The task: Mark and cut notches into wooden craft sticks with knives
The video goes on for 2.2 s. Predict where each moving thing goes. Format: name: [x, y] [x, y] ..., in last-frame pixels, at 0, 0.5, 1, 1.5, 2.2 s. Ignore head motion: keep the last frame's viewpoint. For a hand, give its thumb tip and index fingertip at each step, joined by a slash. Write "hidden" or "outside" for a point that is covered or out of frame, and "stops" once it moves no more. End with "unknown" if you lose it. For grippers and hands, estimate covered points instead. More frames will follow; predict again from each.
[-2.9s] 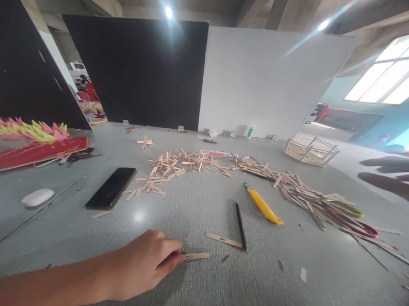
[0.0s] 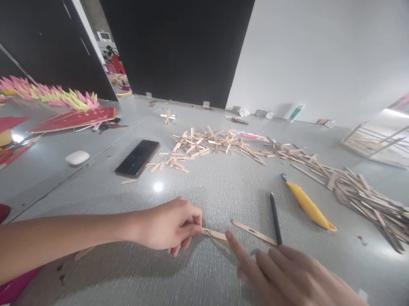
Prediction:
notched wooden craft stick: [212, 234] [214, 233] [210, 224] [208, 223] [206, 220]
slim gold utility knife: hidden [226, 243] [220, 241] [214, 240] [213, 232]

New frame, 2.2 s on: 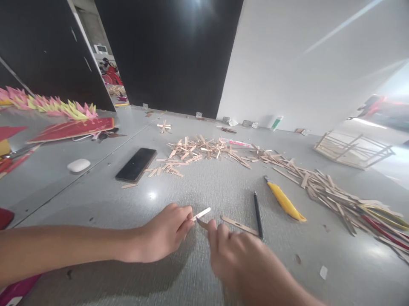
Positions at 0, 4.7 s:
notched wooden craft stick: [199, 216] [217, 217]
slim gold utility knife: [204, 225] [233, 223]
left hand: [194, 219]/[185, 232] [190, 233]/[189, 245]
right hand: [228, 238]/[213, 228] [245, 218]/[226, 211]

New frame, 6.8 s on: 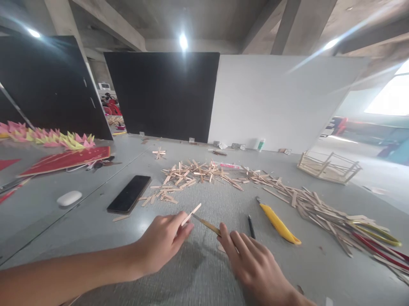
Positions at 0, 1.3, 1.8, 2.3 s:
notched wooden craft stick: [190, 215] [193, 218] [197, 224] [195, 226]
slim gold utility knife: [212, 228] hidden hidden [226, 254]
left hand: [190, 224]/[184, 232] [195, 231]/[193, 247] [199, 233]/[193, 256] [200, 236]/[201, 249]

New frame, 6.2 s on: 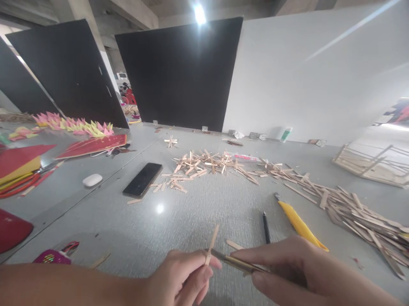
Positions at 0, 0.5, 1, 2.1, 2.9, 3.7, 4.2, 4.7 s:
notched wooden craft stick: [212, 246] [211, 231] [204, 220] [190, 222] [191, 222] hidden hidden hidden
slim gold utility knife: hidden [233, 242] [220, 243] [219, 220] [220, 218] [221, 218] [221, 215] [218, 220]
left hand: [211, 270]/[223, 277] [215, 247]/[203, 281] [203, 232]/[201, 256] [187, 229]/[190, 216] stops

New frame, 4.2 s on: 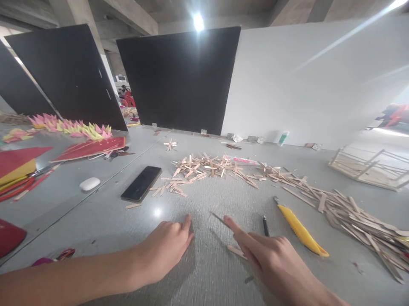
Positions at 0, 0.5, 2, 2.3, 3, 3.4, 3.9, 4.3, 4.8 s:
slim gold utility knife: [221, 220] [219, 224] hidden [230, 252] [228, 229] [229, 231] stops
left hand: [189, 234]/[190, 217] [188, 235]/[190, 217] [200, 236]/[194, 259] [205, 241]/[199, 261] [190, 224]/[197, 222] [191, 225]/[195, 227] [190, 225]/[195, 226] [190, 225]/[197, 221] [191, 226]/[198, 221]

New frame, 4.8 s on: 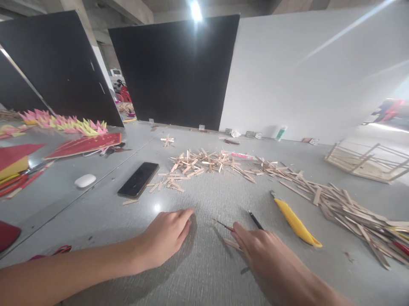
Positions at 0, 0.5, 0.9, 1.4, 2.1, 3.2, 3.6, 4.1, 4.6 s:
slim gold utility knife: [227, 227] [226, 225] [227, 225] [228, 228] [219, 250] [220, 239] [220, 234] [220, 231] [227, 245]
left hand: [188, 221]/[196, 215] [187, 224]/[201, 215] [187, 224]/[201, 214] [187, 224]/[201, 214] [203, 250]/[223, 238] [202, 246]/[214, 235] [195, 230]/[207, 220] [194, 233]/[207, 223] [211, 248]/[209, 249]
right hand: [247, 242]/[245, 253] [249, 243]/[246, 255] [247, 241]/[242, 250] [237, 236]/[240, 250] [238, 260]/[224, 265] [238, 261]/[211, 231] [239, 242]/[219, 215] [243, 244]/[218, 217] [225, 244]/[215, 220]

